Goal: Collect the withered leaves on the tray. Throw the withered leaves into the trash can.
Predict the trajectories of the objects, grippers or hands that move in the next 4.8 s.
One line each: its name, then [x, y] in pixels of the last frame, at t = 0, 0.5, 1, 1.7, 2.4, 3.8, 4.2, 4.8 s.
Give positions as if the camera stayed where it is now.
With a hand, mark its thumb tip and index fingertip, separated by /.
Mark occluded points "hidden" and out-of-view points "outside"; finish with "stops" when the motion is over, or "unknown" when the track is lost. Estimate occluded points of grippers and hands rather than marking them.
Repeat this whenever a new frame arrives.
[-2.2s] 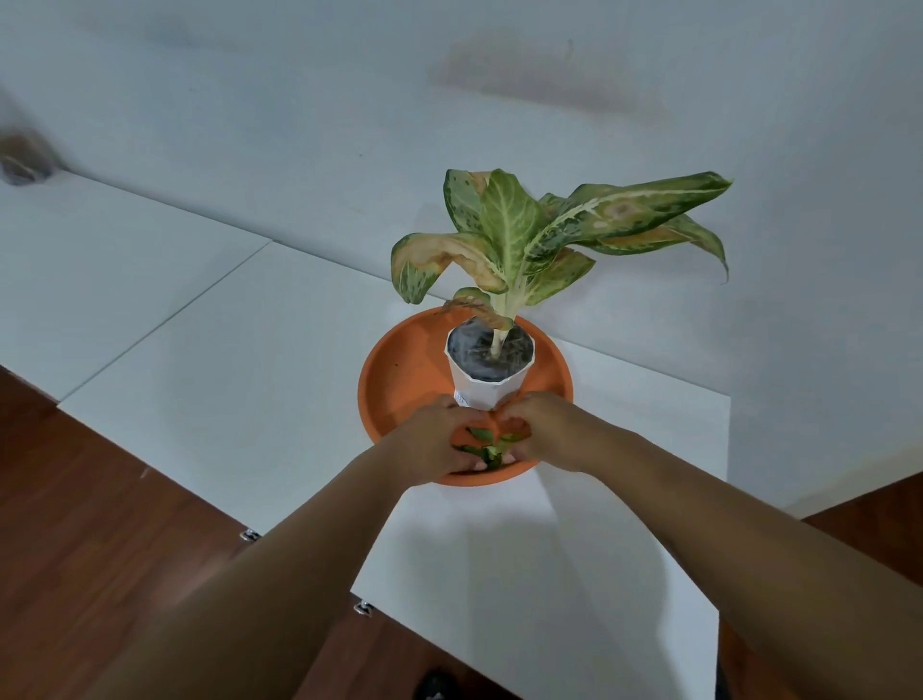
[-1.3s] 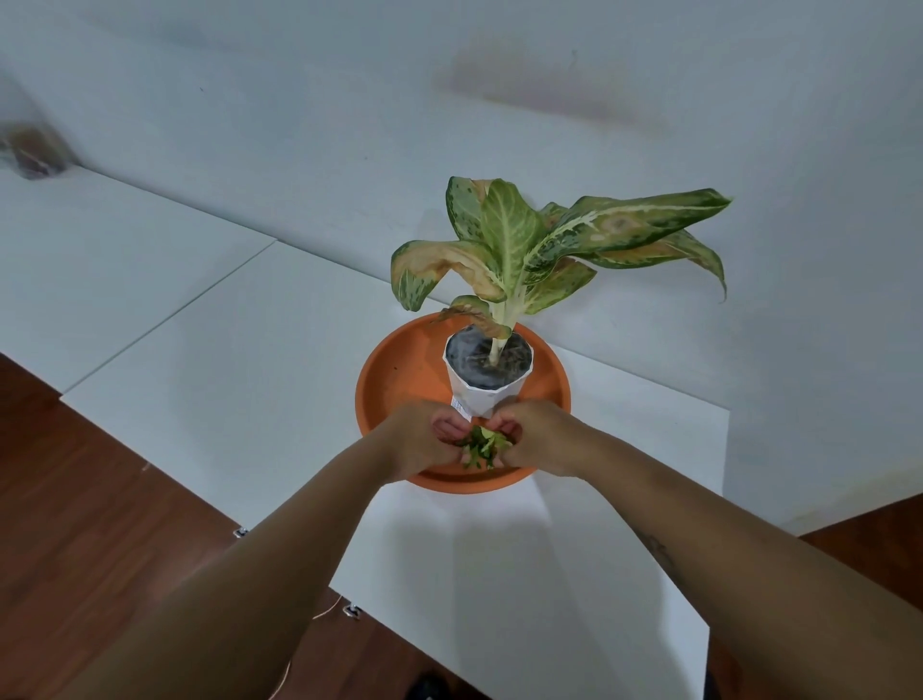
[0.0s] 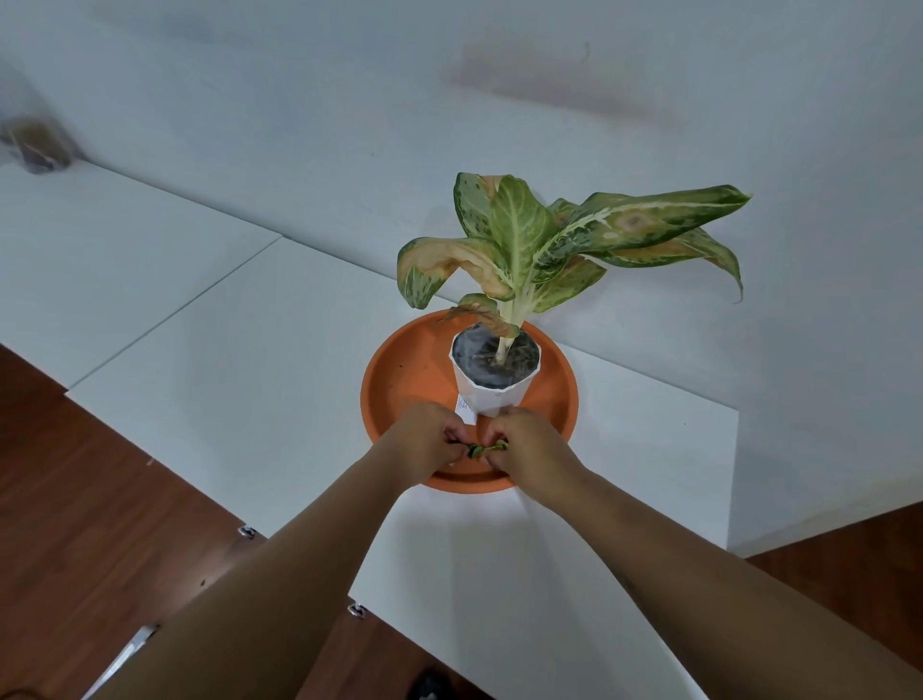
bunch of withered leaf scraps: [470, 449] [443, 420] [430, 391] [435, 389] [510, 408] [645, 658] [642, 649] [642, 649]
bunch of withered leaf scraps: [496, 446] [512, 429] [533, 411] [501, 446] [612, 423] [685, 675] [654, 645] [654, 645]
left hand: [461, 448]/[469, 445] [449, 413]/[451, 405] [428, 384]/[432, 378] [423, 381]/[427, 374] [514, 405]/[518, 394] [696, 656]/[693, 653] [680, 644]/[676, 640] [691, 635]/[686, 635]
right hand: [483, 457]/[482, 448] [501, 416]/[503, 412] [522, 396]/[516, 393] [478, 435]/[480, 418] [610, 410]/[601, 404] [728, 670]/[720, 666] [726, 669]/[715, 660] [747, 667]/[726, 663]

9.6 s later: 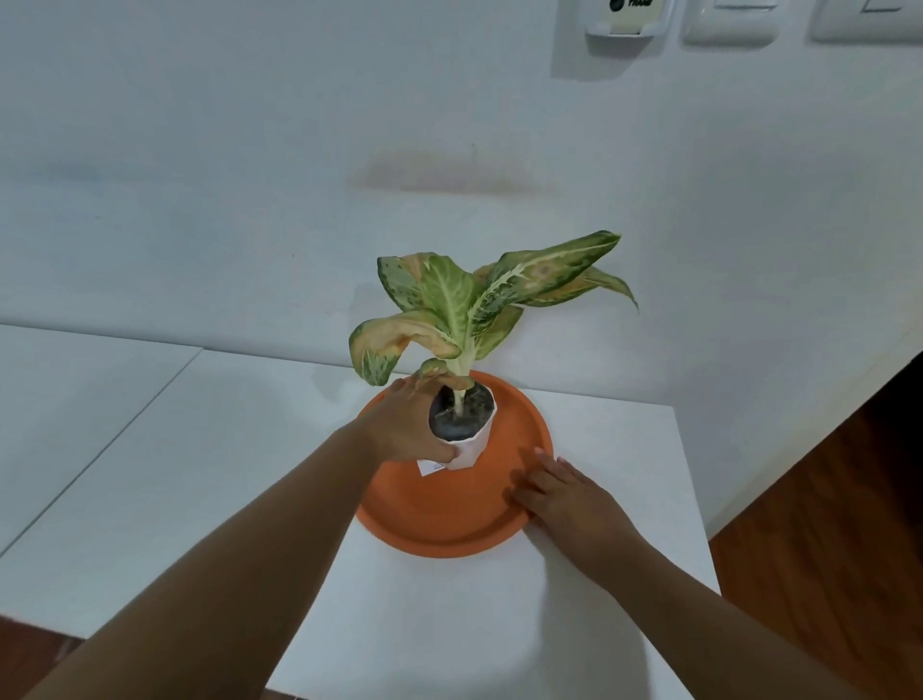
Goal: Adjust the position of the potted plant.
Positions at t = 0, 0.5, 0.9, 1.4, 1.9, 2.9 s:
leafy plant in white pot: [461, 410] [453, 415] [472, 410] [474, 409] stops
left hand: [461, 458]/[458, 386] [468, 454]/[448, 384] [489, 441]/[446, 379] [475, 449]/[451, 387] [464, 451]/[429, 390] [438, 554]/[377, 461]
right hand: [534, 521]/[515, 500] [509, 527]/[501, 515] [503, 540]/[501, 524] [509, 534]/[510, 519] [505, 545]/[513, 497] [516, 540]/[579, 481]

